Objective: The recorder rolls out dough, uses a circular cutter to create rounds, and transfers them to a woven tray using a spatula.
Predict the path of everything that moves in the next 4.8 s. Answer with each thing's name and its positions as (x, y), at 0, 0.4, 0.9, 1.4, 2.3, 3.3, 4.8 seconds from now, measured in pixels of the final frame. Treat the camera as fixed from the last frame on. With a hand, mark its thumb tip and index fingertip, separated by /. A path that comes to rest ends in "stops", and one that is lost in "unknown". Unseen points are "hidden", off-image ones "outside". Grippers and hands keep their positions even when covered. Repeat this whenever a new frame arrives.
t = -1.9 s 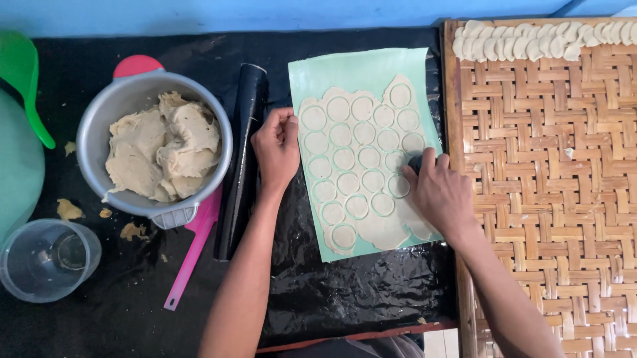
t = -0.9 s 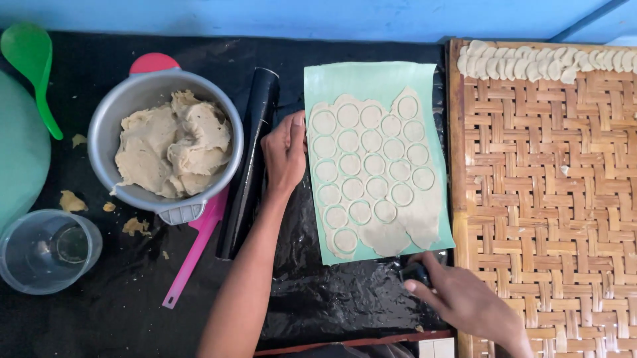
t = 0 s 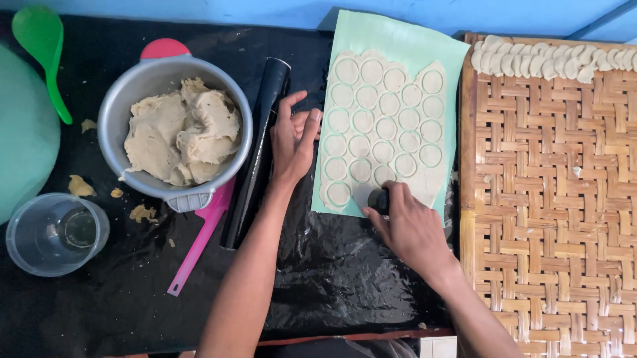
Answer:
small black round cutter: (378, 200) (364, 191) (363, 194) (408, 190) (390, 199) (407, 190) (430, 176)
right hand: (366, 209)/(389, 190) (352, 197)/(380, 192) (352, 205)/(374, 190) (396, 195)/(419, 183) (378, 206)/(402, 194) (397, 196)/(419, 187) (418, 181)/(444, 178)

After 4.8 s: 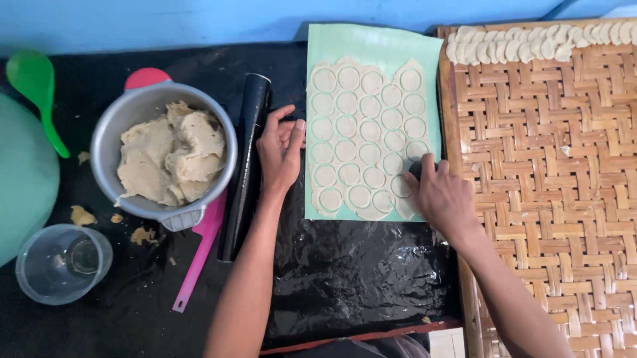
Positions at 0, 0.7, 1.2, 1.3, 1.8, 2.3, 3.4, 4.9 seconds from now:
small black round cutter: (416, 169) (439, 191) (434, 108) (419, 81) (398, 72) (398, 72) hidden hidden
light green plastic sheet: (372, 125) (358, 144) (351, 154) (351, 156) (358, 158) stops
rolled dough sheet with circle cuts: (368, 139) (358, 156) (354, 166) stops
pink plastic spatula: (203, 248) (203, 248) (203, 248) (203, 248) (203, 248) (193, 231) (448, 155) (420, 151)
small dough round: (391, 95) (369, 99) (359, 108) (354, 110) (368, 111) stops
small dough round: (414, 104) (391, 102) (382, 108) (375, 109) (390, 119) stops
small dough round: (410, 80) (383, 77) (370, 86) (364, 87) (383, 96) stops
small dough round: (371, 83) (349, 92) (337, 105) (333, 107) (348, 108) stops
small dough round: (415, 127) (398, 126) (391, 131) (387, 131) (397, 142) stops
small dough round: (348, 78) (326, 95) (316, 111) (311, 115) (326, 108) stops
left hand: (300, 123)/(294, 108) (282, 110)/(285, 127) (273, 132)/(281, 133) (269, 136)/(278, 135) (272, 132)/(276, 126) (276, 132)/(282, 127) (282, 112)/(309, 107) (274, 116)/(310, 105)
right hand: (404, 175)/(430, 170) (429, 190)/(446, 184) (423, 112)/(444, 85) (410, 91)/(432, 64) (222, 245)/(204, 230) (177, 277)/(174, 270) (498, 200)/(474, 170) (433, 181)/(438, 168)

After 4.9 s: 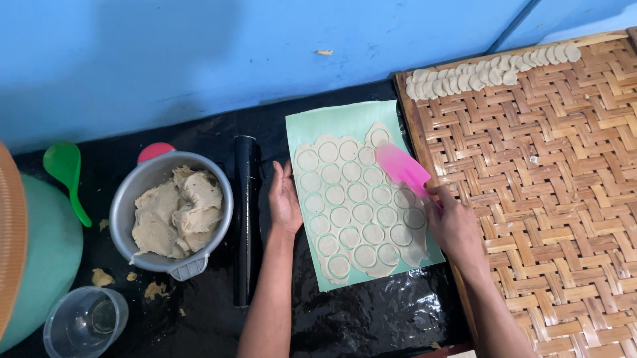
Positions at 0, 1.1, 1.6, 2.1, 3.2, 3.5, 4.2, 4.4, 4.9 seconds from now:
pink plastic spatula: (412, 176) (406, 173) (476, 141) (541, 104) (433, 169) (433, 173) (424, 175) (423, 173) (471, 149)
small dough round: (367, 156) (365, 152) (449, 107) (510, 79) (524, 71) stops
small dough round: (384, 153) (384, 153) (384, 153) (384, 153) (384, 153) (384, 153) (387, 156) (386, 156) (446, 116)
right hand: (427, 202)/(430, 189) (427, 193)/(426, 195) (490, 166)/(483, 171) (547, 122)/(549, 126) (447, 193)/(454, 181) (449, 198)/(455, 184) (443, 196)/(446, 187) (444, 197)/(444, 195) (486, 180)/(481, 176)

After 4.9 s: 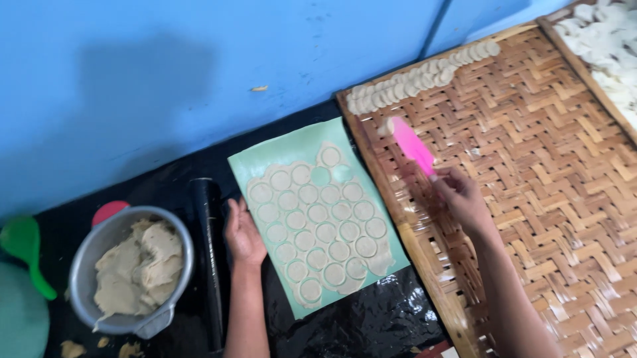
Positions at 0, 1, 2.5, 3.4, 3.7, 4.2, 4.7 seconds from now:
pink plastic spatula: (418, 152) (481, 98) (367, 172) (485, 89) (479, 87) (480, 94) (349, 182)
small dough round: (387, 126) (451, 69) stops
small dough round: (330, 156) (330, 156) (327, 155) (468, 59) (462, 62) (455, 62) (455, 62)
right hand: (433, 180)/(429, 177) (484, 120)/(492, 112) (383, 193)/(386, 184) (486, 109)/(491, 108) (481, 106)/(486, 106) (484, 123)/(490, 116) (367, 207)/(370, 191)

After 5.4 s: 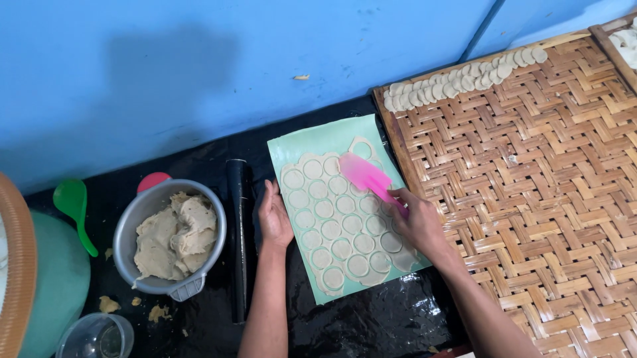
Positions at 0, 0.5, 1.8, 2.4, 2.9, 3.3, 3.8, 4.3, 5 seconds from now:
pink plastic spatula: (374, 183) (364, 180) (530, 92) (546, 97) (432, 173) (425, 197) (418, 200) (431, 182) (545, 88)
small dough round: (332, 166) (330, 162) (516, 64) (511, 71) stops
small dough round: (382, 187) (382, 187) (382, 187) (382, 187) (382, 187) (382, 187) (378, 185) (395, 161) (526, 57)
right hand: (390, 206)/(394, 191) (386, 205)/(385, 198) (531, 112)/(530, 112) (548, 126)/(557, 113) (450, 200)/(453, 184) (444, 223)/(449, 208) (434, 223)/(440, 212) (452, 211)/(448, 205) (543, 110)/(545, 110)

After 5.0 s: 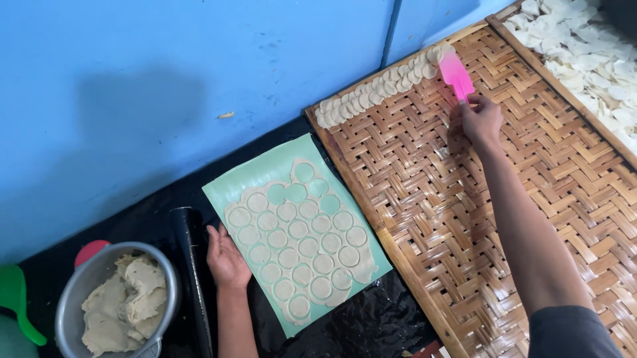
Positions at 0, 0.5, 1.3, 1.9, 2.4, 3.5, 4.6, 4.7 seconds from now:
pink plastic spatula: (459, 82) (461, 82) (301, 204) (298, 203) (293, 205) (450, 95) (455, 79) (404, 111)
small dough round: (257, 202) (257, 202) (257, 202) (257, 202) (251, 200) (432, 66) (429, 59) (429, 59)
right hand: (462, 101)/(464, 101) (473, 105)/(474, 90) (326, 225)/(322, 209) (317, 222)/(317, 207) (318, 224)/(315, 215) (453, 117)/(457, 114) (461, 109)/(466, 94) (418, 137)/(421, 122)

